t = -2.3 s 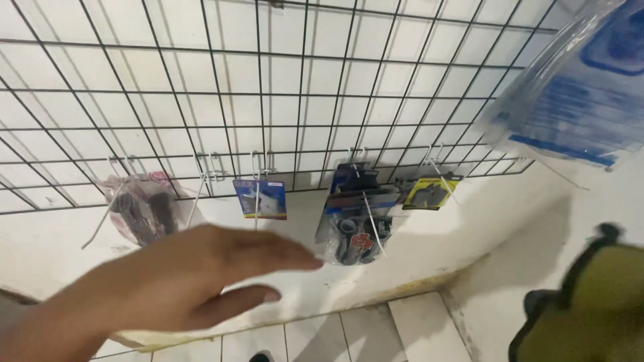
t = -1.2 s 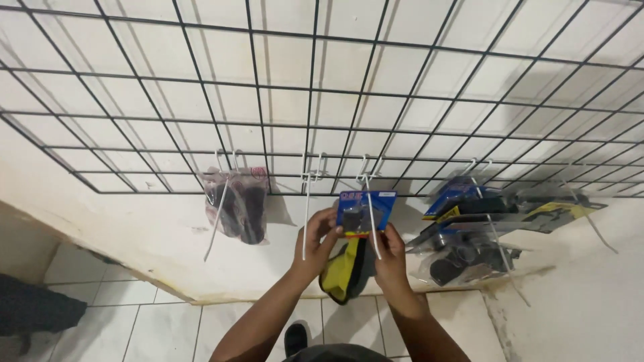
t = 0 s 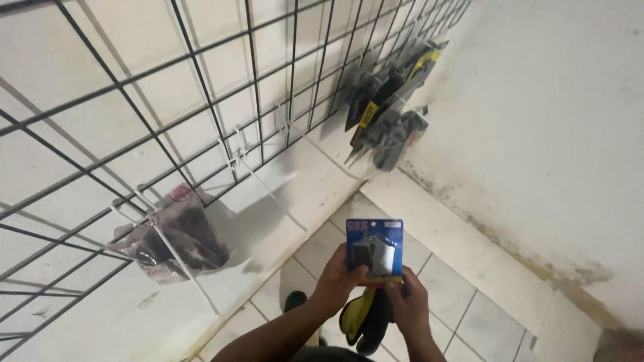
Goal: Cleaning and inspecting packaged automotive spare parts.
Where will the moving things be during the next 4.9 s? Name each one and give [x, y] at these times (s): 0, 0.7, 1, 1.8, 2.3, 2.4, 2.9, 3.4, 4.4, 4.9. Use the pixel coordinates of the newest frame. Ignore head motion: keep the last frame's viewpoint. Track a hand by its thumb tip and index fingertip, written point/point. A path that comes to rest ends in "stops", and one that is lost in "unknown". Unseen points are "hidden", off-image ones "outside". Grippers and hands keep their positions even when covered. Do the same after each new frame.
blue OSK brake pad package with white back: [374, 251] [366, 278] [373, 280] [343, 299] [374, 303] [383, 301] [359, 343] [356, 353] [378, 297] [374, 293]
yellow and dark gray cleaning cloth: [366, 318] [428, 330] [408, 338] [403, 345] [392, 319] [401, 312] [410, 302] [417, 298] [391, 306] [384, 306]
left hand: [365, 272]/[366, 247] [374, 298]/[374, 274] [375, 297]/[376, 271] [355, 280]/[377, 276] [366, 284]/[402, 300] [373, 296]/[397, 305] [395, 354]/[388, 299] [388, 346]/[400, 321] [368, 327]/[394, 306] [364, 303]/[395, 290]
right hand: [390, 282]/[388, 269] [437, 316]/[452, 281] [436, 337]/[441, 300] [455, 325]/[449, 342] [352, 348]/[371, 324] [359, 343]/[381, 320] [369, 334]/[391, 305] [372, 332]/[397, 306] [358, 338]/[371, 311] [354, 342]/[367, 316]

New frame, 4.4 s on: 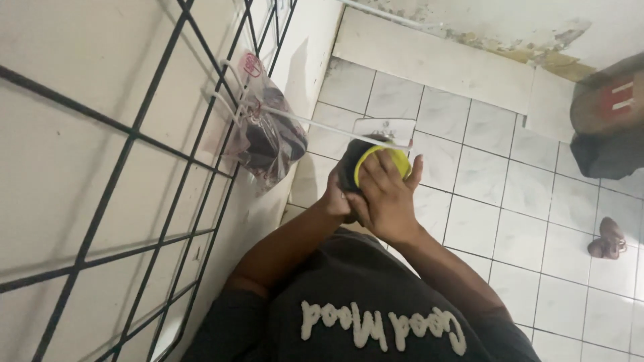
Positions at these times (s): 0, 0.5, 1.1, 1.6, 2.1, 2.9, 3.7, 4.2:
blue OSK brake pad package with white back: [384, 132] [379, 133] [367, 150] [374, 144] [377, 135] [358, 190] [371, 165] [361, 189]
yellow and dark gray cleaning cloth: [372, 161] [365, 163] [374, 185] [373, 172] [378, 163] [389, 146] [409, 161] [394, 140]
left hand: [352, 184]/[375, 160] [343, 164]/[374, 146] [334, 144]/[378, 135] [341, 167]/[368, 152] [365, 201]/[362, 181] [379, 188]/[371, 138] [372, 161]/[381, 125] [374, 197]/[376, 177]
right hand: [342, 197]/[353, 170] [339, 201]/[348, 175] [369, 210]/[368, 206] [349, 208]/[361, 188] [345, 193]/[361, 171] [360, 172]/[369, 147] [401, 153]/[401, 132] [366, 172]/[372, 153]

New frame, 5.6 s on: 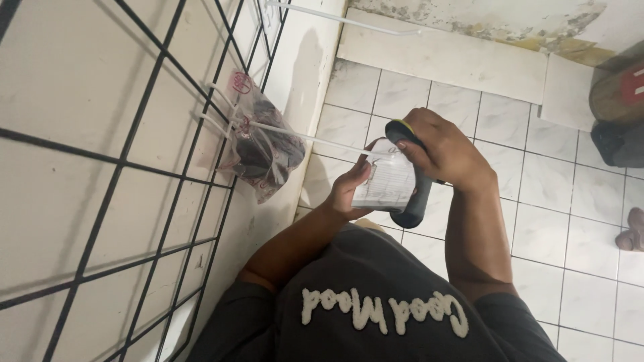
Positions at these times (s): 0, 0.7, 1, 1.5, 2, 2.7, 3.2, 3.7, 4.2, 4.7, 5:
blue OSK brake pad package with white back: [385, 178] [388, 171] [396, 178] [382, 164] [380, 158] [376, 162] [386, 173] [369, 153] [380, 171] [389, 175] [376, 160]
yellow and dark gray cleaning cloth: [415, 176] [424, 174] [434, 185] [435, 179] [423, 133] [402, 150] [415, 185] [393, 159] [406, 175] [418, 188] [405, 191]
left hand: [366, 166]/[377, 138] [371, 172]/[377, 153] [378, 169]/[386, 155] [365, 159]/[374, 144] [353, 158]/[378, 142] [375, 176]/[381, 152] [381, 191]/[383, 161] [373, 193]/[372, 183] [374, 200]/[382, 155] [374, 199]/[381, 169] [367, 178]/[373, 151]
right hand: [399, 144]/[403, 138] [408, 137]/[411, 138] [427, 140]/[423, 149] [435, 152]/[425, 158] [409, 164]/[413, 149] [393, 175]/[387, 155] [415, 146]/[408, 137] [387, 190]/[392, 172] [402, 157]/[401, 133] [454, 134]/[433, 143] [435, 166]/[419, 154]

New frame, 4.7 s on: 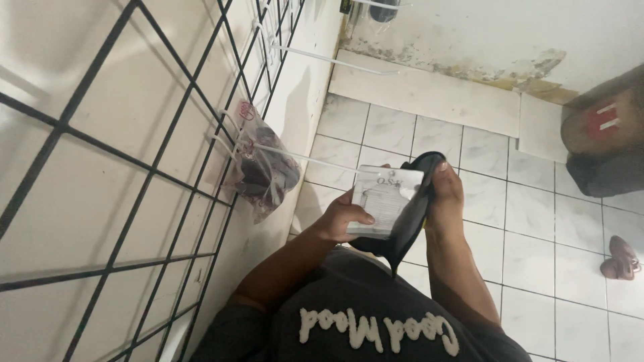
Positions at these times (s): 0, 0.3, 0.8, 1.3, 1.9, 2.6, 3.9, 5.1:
blue OSK brake pad package with white back: [383, 201] [370, 187] [383, 183] [385, 194] [382, 188] [379, 182] [377, 182] [381, 186]
yellow and dark gray cleaning cloth: [411, 214] [399, 218] [395, 222] [411, 208] [399, 214] [393, 211] [393, 217] [398, 213]
left hand: [369, 225]/[376, 196] [363, 204]/[368, 179] [377, 195]/[368, 164] [388, 205]/[386, 181] [378, 199]/[373, 177] [377, 196]/[371, 171] [369, 195]/[362, 170] [376, 200]/[367, 172]
right hand: [442, 164]/[423, 172] [426, 193]/[411, 182] [403, 190]/[411, 187] [433, 166]/[432, 169] [411, 181]/[413, 170] [427, 173]/[418, 175] [405, 183]/[408, 182] [419, 173]/[411, 179]

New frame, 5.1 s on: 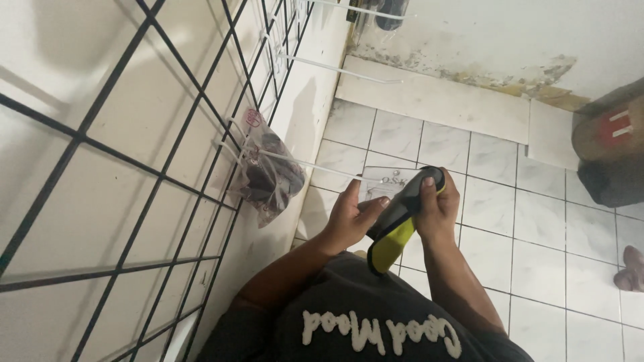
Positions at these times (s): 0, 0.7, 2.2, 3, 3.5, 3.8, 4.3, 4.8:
blue OSK brake pad package with white back: [384, 191] [381, 191] [381, 187] [381, 182] [382, 174] [391, 169] [390, 167] [381, 162]
yellow and dark gray cleaning cloth: [401, 218] [394, 220] [393, 215] [393, 210] [380, 224] [387, 212] [389, 206] [385, 216]
left hand: [379, 205]/[370, 176] [385, 205]/[376, 176] [378, 203]/[372, 172] [379, 202]/[377, 176] [379, 184]/[371, 162] [384, 180]/[376, 161] [386, 181]/[381, 162] [381, 169]/[375, 146]
right hand: [422, 178]/[414, 184] [398, 185]/[408, 181] [400, 184]/[407, 174] [421, 173]/[416, 179] [386, 204]/[401, 187] [404, 192]/[410, 185] [403, 169]/[409, 168] [386, 196]/[401, 171]

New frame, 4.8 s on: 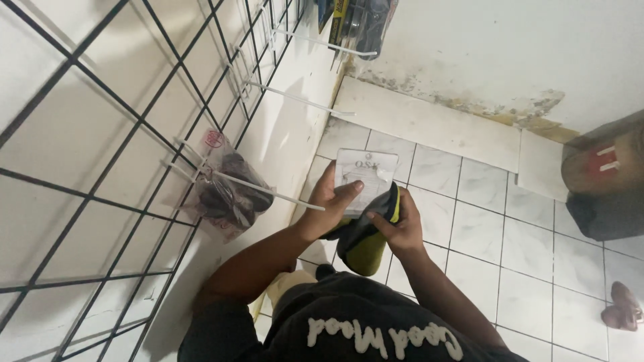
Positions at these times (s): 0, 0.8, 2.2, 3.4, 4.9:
blue OSK brake pad package with white back: [364, 181] [361, 186] [374, 212] [361, 212] [361, 205]
yellow and dark gray cleaning cloth: [367, 234] [371, 221] [377, 250] [366, 243] [367, 244]
left hand: [363, 188]/[359, 165] [363, 198]/[360, 179] [368, 223]/[361, 203] [355, 227]/[354, 211] [357, 214]/[351, 196]
right hand: [370, 214]/[385, 190] [381, 183]/[384, 184] [385, 229]/[394, 225] [382, 209]/[384, 208] [378, 223]/[383, 221]

